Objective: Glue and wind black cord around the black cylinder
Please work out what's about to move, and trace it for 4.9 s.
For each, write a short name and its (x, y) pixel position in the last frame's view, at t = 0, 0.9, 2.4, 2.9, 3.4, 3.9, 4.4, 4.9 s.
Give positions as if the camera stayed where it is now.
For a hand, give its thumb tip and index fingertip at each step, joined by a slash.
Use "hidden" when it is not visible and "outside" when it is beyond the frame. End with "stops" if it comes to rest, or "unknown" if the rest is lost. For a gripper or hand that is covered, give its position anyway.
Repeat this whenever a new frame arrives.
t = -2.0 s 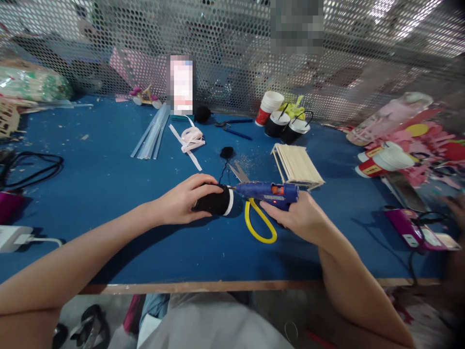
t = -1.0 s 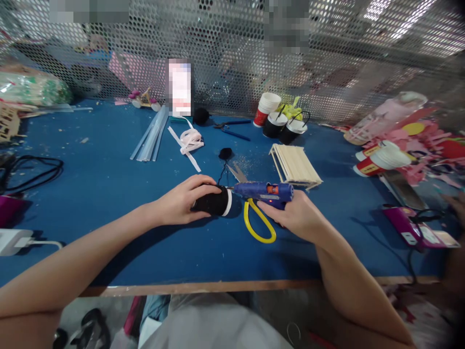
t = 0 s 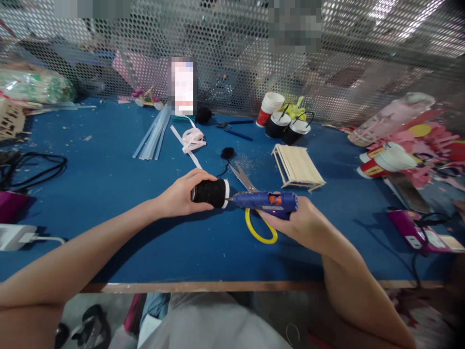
black cord-wrapped cylinder with white rim: (211, 194) (213, 195) (219, 209) (220, 211) (222, 210) (223, 209) (222, 208) (211, 187)
blue hot glue gun: (267, 202) (304, 162) (309, 170) stops
small bundle of black cord: (228, 154) (228, 154) (230, 160) (231, 161) (231, 161) (231, 161) (230, 162) (225, 166)
left hand: (212, 207)/(217, 181) (214, 208)/(218, 182) (219, 226)/(225, 194) (219, 229)/(228, 197) (218, 228)/(229, 198) (218, 226)/(230, 198) (220, 228)/(229, 196) (217, 200)/(213, 175)
right hand: (262, 213)/(268, 219) (308, 165)/(316, 168) (236, 173)/(239, 182) (231, 180)/(236, 189) (231, 182)/(236, 192) (230, 183)/(234, 191) (228, 185)/(233, 192) (225, 198)/(226, 196)

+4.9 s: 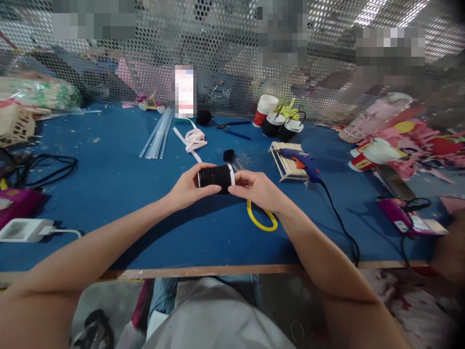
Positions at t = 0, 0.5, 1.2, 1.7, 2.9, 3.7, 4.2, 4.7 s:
black cord-wrapped cylinder with white rim: (216, 178) (216, 179) (221, 189) (225, 203) (219, 188) (216, 184) stops
blue hot glue gun: (301, 160) (301, 160) (301, 160) (301, 160) (308, 150) (272, 181) (269, 185) (270, 189)
left hand: (221, 189)/(217, 169) (218, 184)/(218, 169) (221, 203)/(225, 175) (225, 216)/(235, 184) (217, 200)/(222, 178) (217, 194)/(218, 173) stops
right hand: (229, 187)/(229, 187) (228, 189)/(229, 189) (243, 164)/(232, 173) (228, 153)/(217, 172) (304, 162)/(315, 151) (262, 191)/(266, 196) (263, 193)/(264, 193) (265, 197)/(265, 195)

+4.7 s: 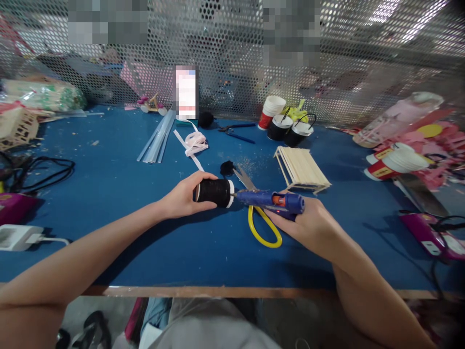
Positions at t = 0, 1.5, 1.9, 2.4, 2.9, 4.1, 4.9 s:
black cord-wrapped cylinder with white rim: (215, 193) (219, 201) (220, 201) (220, 200) (216, 195) stops
blue hot glue gun: (274, 202) (274, 194) (271, 192) (277, 194) (277, 198) (278, 193) (295, 166)
left hand: (215, 205)/(217, 181) (216, 215)/(224, 191) (215, 214)/(225, 192) (216, 214)/(224, 189) (216, 209)/(220, 183) stops
right hand: (267, 211)/(268, 208) (268, 204)/(279, 213) (267, 202)/(282, 213) (268, 204)/(278, 213) (271, 209)/(274, 214) (269, 204)/(277, 211) (282, 180)/(286, 180)

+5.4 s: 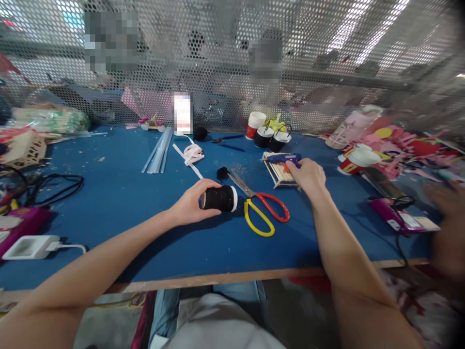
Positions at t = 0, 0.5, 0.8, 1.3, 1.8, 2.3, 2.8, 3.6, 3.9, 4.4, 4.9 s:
black cord-wrapped cylinder with white rim: (219, 199) (225, 207) (226, 209) (223, 206) (225, 209) (227, 209) (227, 207) (223, 200) (217, 189) (215, 186) (205, 175)
small bundle of black cord: (222, 174) (222, 174) (223, 178) (234, 183) (234, 184) (233, 184) (232, 183) (233, 182) (238, 183) (236, 182) (233, 183)
left hand: (220, 211)/(222, 188) (222, 221)/(230, 197) (223, 222)/(230, 199) (224, 217)/(225, 193) (224, 222)/(228, 196) (224, 224)/(230, 196) (225, 224)/(230, 195) (225, 214)/(224, 188) (221, 202)/(218, 179) (217, 196)/(213, 177) (207, 181)/(201, 167)

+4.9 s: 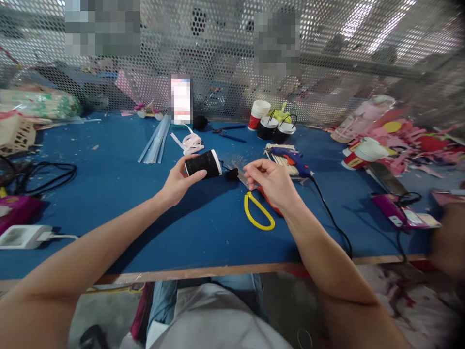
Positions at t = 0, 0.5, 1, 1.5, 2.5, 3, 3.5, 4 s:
black cord-wrapped cylinder with white rim: (203, 166) (212, 175) (221, 188) (217, 190) (226, 216) (230, 234) (223, 209) (218, 193)
small bundle of black cord: (231, 174) (231, 174) (231, 174) (233, 174) (217, 163) (218, 134) (232, 152) (232, 152)
left hand: (206, 173)/(200, 158) (215, 186)/(209, 164) (220, 203)/(222, 178) (220, 197)/(220, 176) (226, 233)/(242, 193) (229, 254)/(245, 216) (225, 227)/(233, 195) (221, 206)/(221, 182)
right hand: (246, 167)/(246, 171) (247, 171)/(254, 189) (238, 175)/(239, 185) (236, 179)/(236, 189) (223, 157)/(226, 163) (220, 133)/(221, 131) (224, 132)/(227, 137) (277, 168)/(273, 166)

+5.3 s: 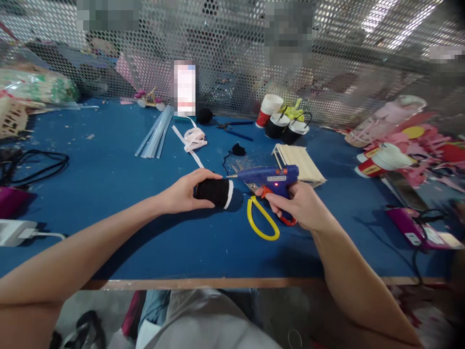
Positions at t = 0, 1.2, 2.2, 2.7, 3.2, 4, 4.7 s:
blue hot glue gun: (271, 179) (271, 198) (273, 194) (275, 194) (276, 193) (270, 200) (288, 177)
right hand: (264, 194)/(260, 192) (267, 206)/(267, 210) (266, 204)/(267, 206) (267, 204)/(268, 206) (266, 202)/(270, 206) (265, 207)/(264, 208) (274, 192)/(281, 194)

